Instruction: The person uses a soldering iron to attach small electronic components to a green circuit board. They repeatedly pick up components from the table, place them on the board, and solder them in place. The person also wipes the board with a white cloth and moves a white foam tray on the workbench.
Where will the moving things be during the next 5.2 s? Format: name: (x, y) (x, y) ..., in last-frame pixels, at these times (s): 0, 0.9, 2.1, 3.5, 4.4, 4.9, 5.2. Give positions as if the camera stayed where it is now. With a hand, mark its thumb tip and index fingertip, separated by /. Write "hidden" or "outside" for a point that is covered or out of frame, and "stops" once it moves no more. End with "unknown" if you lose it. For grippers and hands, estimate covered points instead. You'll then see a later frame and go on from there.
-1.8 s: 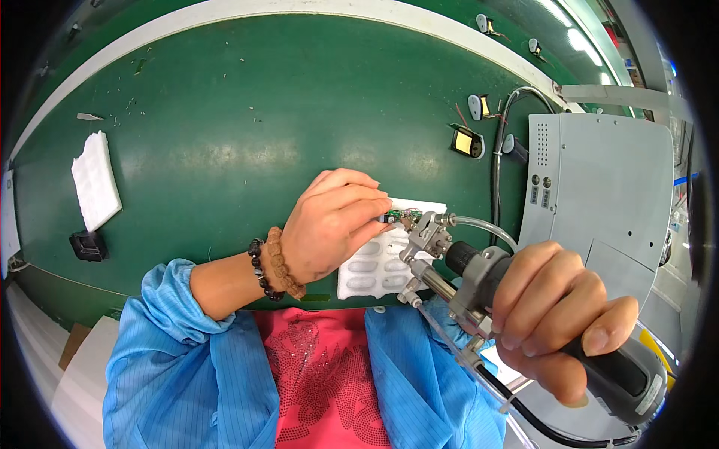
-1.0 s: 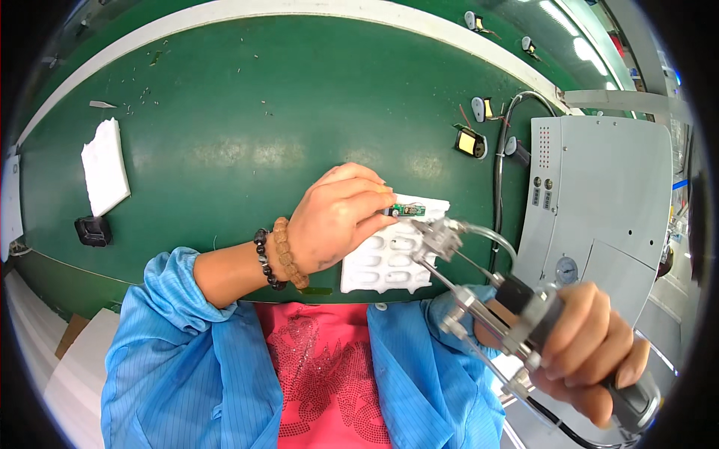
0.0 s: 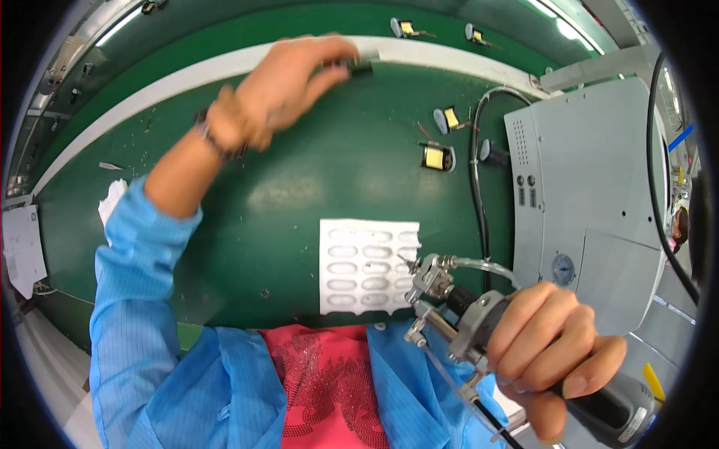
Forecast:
electric screwdriver with feed tube: (522, 342) (462, 307) (534, 359) (477, 323) (472, 335) (543, 361) (547, 348)
small circuit board module: (353, 67) (377, 240) (292, 50) hidden hidden hidden hidden
small circuit board module: (402, 28) (402, 28) (402, 28) (379, 242) (376, 241) (254, 13) outside
small circuit board module: (474, 34) (474, 34) (474, 34) (474, 34) (474, 34) (474, 34) (364, 15)
left hand: (342, 76)/(352, 55) (365, 251)/(368, 229) (296, 60)/(280, 42) (365, 252)/(369, 230) (366, 252)/(369, 232) (262, 11)/outside (356, 22)/(368, 5)
right hand: (536, 445)/(571, 382) (477, 423)/(522, 349) (549, 448)/(586, 394) (494, 431)/(541, 367) outside/(540, 380) outside/(593, 399) outside/(588, 395)

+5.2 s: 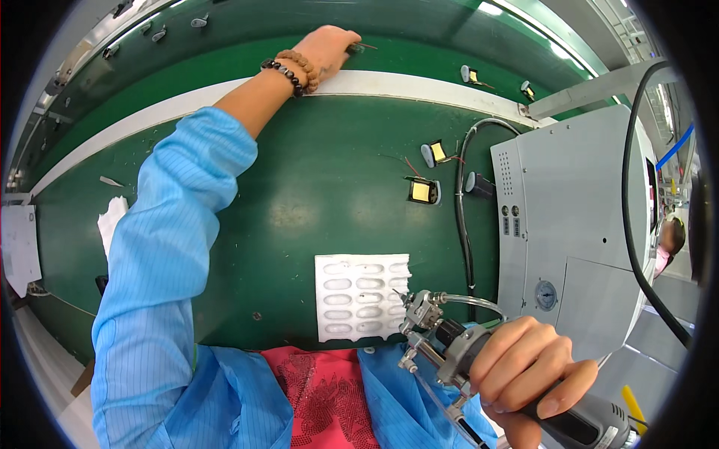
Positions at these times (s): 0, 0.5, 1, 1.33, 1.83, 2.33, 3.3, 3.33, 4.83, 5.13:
electric screwdriver with feed tube: (511, 370) (499, 376) (449, 349) (424, 337) (408, 329) (512, 373) (512, 353) (511, 354) (412, 339) (505, 374)
white foam tray with oval pockets: (362, 297) (362, 297) (362, 297) (362, 297) (362, 297) (335, 289) (354, 299) stops
small circuit board module: (354, 48) (361, 254) (368, 269) (368, 269) (369, 269) (339, 220) hidden hidden hidden hidden
small circuit board module: (470, 75) (470, 75) (470, 75) (470, 75) (470, 75) (470, 75) (399, 157) (386, 186) (362, 277) (360, 274)
left hand: (348, 53)/(359, 35) (344, 267)/(356, 248) (352, 282)/(352, 260) (352, 280)/(353, 261) (353, 280)/(354, 261) (327, 233)/(325, 210) (380, 171)/(389, 147) (368, 191)/(377, 167) (359, 289)/(362, 269) (357, 285)/(358, 264)
right hand: outside/(551, 413) outside/(556, 416) outside/(504, 388) outside/(471, 381) (413, 443)/(451, 364) outside/(563, 408) (526, 438)/(553, 384) (526, 437)/(554, 386) (415, 435)/(457, 367) outside/(564, 417)

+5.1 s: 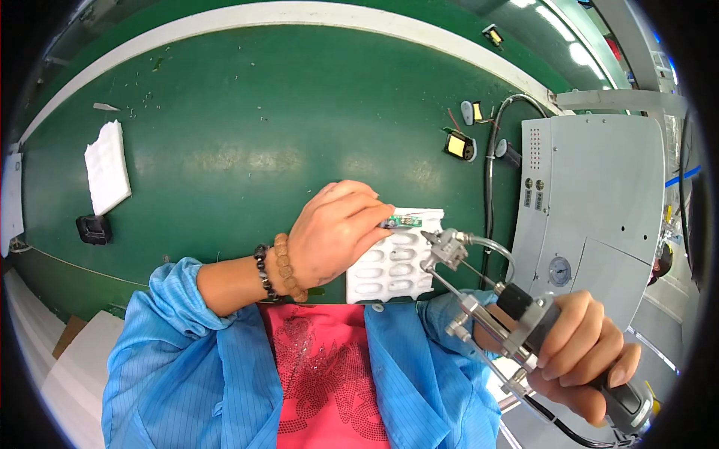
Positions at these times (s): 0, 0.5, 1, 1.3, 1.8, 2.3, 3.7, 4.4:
electric screwdriver with feed tube: (556, 337) (562, 337) (565, 336) (555, 336) (538, 327) (518, 298) (560, 331) (558, 321)
small circuit board module: (401, 222) outside hidden hidden hidden hidden hidden hidden
small circuit board module: (492, 36) (492, 36) (492, 36) (492, 36) (492, 36) (492, 36) (492, 36) (447, 66)
small circuit board module: (460, 146) (460, 146) (436, 175) (415, 200) (408, 227) (405, 226) outside hidden
left hand: (385, 237)/(392, 213) (454, 133)/(466, 103) (447, 164)/(462, 153) (387, 223)/(408, 211) (383, 234)/(396, 222) (383, 233)/(394, 218) outside (422, 67)/(432, 46)
right hand: (582, 428)/(608, 378) (579, 416)/(603, 366) (577, 418)/(602, 369) (572, 423)/(599, 372) (547, 433)/(585, 368) (541, 412)/(571, 337) (573, 405)/(596, 362) (571, 401)/(591, 357)

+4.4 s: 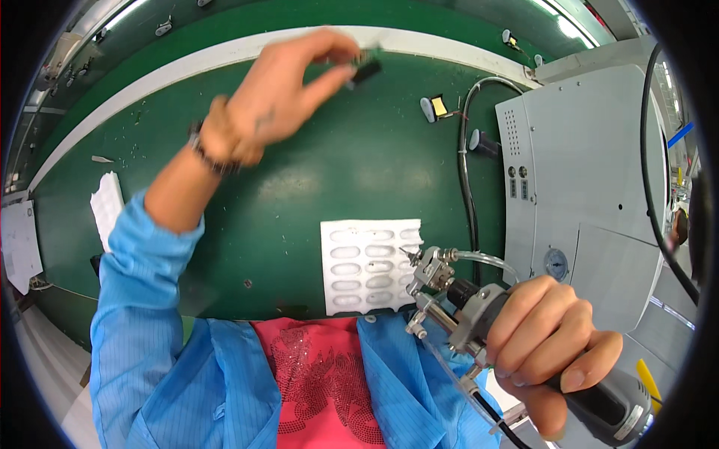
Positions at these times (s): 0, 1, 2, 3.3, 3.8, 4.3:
electric screwdriver with feed tube: (522, 337) (466, 319) (429, 305) (530, 339) (517, 352) (482, 328)
small circuit board module: (363, 67) (362, 237) (359, 237) outside hidden hidden
small circuit board module: (434, 108) (434, 108) (434, 108) (446, 107) (380, 231) (378, 237)
left hand: (352, 74)/(359, 50) (362, 249)/(362, 228) (362, 250)/(364, 231) (436, 120)/(437, 102) (356, 237)/(368, 216) (361, 250)/(367, 226)
right hand: (535, 437)/(569, 382) (489, 445)/(527, 372) (423, 439)/(478, 356) (535, 435)/(568, 380) outside/(569, 393) outside/(544, 377)

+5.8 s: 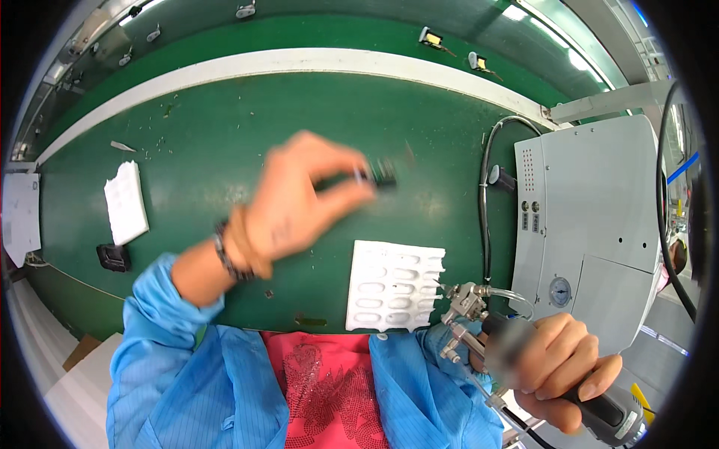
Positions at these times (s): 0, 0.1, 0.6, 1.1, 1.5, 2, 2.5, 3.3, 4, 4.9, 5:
electric screwdriver with feed tube: (539, 361) (541, 359) (557, 347) (546, 348) (532, 355) (492, 324) (494, 324) (520, 351) (547, 354) (539, 358) (535, 355)
small circuit board module: (376, 176) (337, 68) outside hidden hidden hidden hidden hidden hidden hidden hidden
small circuit board module: (431, 38) (431, 38) (426, 26) (410, 230) (403, 264) (397, 261) (399, 259) (401, 259) outside hidden hidden
small circuit board module: (477, 62) (477, 62) (477, 62) (477, 62) (477, 62) (477, 62) (477, 62) (477, 62) (477, 62) (416, 264) (410, 264)
left hand: (360, 191)/(358, 162) (331, 86)/(321, 62) (411, 33)/(418, 19) (380, 235)/(390, 218) (381, 270)/(393, 254) (382, 270)/(390, 250) (383, 269)/(392, 251) (384, 270)/(391, 250) (368, 40)/(369, 16) (387, 266)/(397, 252) (385, 268)/(395, 253)
right hand: (559, 437)/(584, 388) (552, 437)/(580, 384) (560, 437)/(585, 382) (558, 430)/(586, 373) (553, 444)/(584, 381) (517, 434)/(551, 357) (515, 438)/(551, 361) (549, 443)/(578, 386) (558, 432)/(583, 379) (552, 429)/(582, 387) (544, 434)/(577, 384)

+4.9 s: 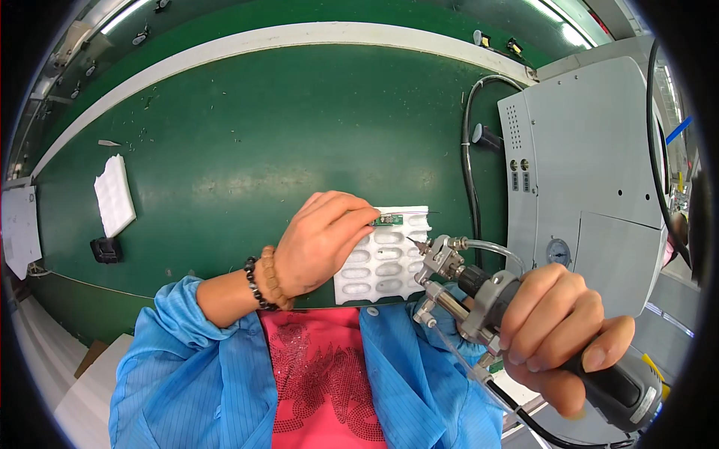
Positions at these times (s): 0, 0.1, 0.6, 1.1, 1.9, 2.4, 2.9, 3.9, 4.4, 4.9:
electric screwdriver with feed tube: (530, 322) (524, 318) (464, 280) (436, 266) (541, 328) (564, 295) (547, 304) (463, 272) (443, 261) (539, 337)
small circuit board module: (385, 220) (384, 222) (383, 225) (380, 224) (349, 64) outside hidden hidden hidden hidden
small circuit board module: (481, 39) (481, 39) (481, 39) (481, 39) (481, 39) (446, 21) (406, 120) (380, 224) (387, 224) (379, 215)
left hand: (366, 231)/(374, 215) (365, 235)/(373, 217) (364, 237)/(369, 214) (363, 238)/(367, 216) (344, 75)/(334, 66) (429, 36)/(436, 25) (380, 141)/(392, 117) (366, 236)/(374, 216) (370, 235)/(376, 214) (363, 220)/(362, 199)
right hand: (549, 413)/(586, 360) (539, 419)/(580, 355) (516, 405)/(547, 312) (453, 382)/(503, 293) (565, 410)/(591, 353) (576, 395)/(594, 338) (567, 392)/(594, 330) (505, 407)/(541, 303) (451, 385)/(506, 285) (567, 435)/(598, 372)

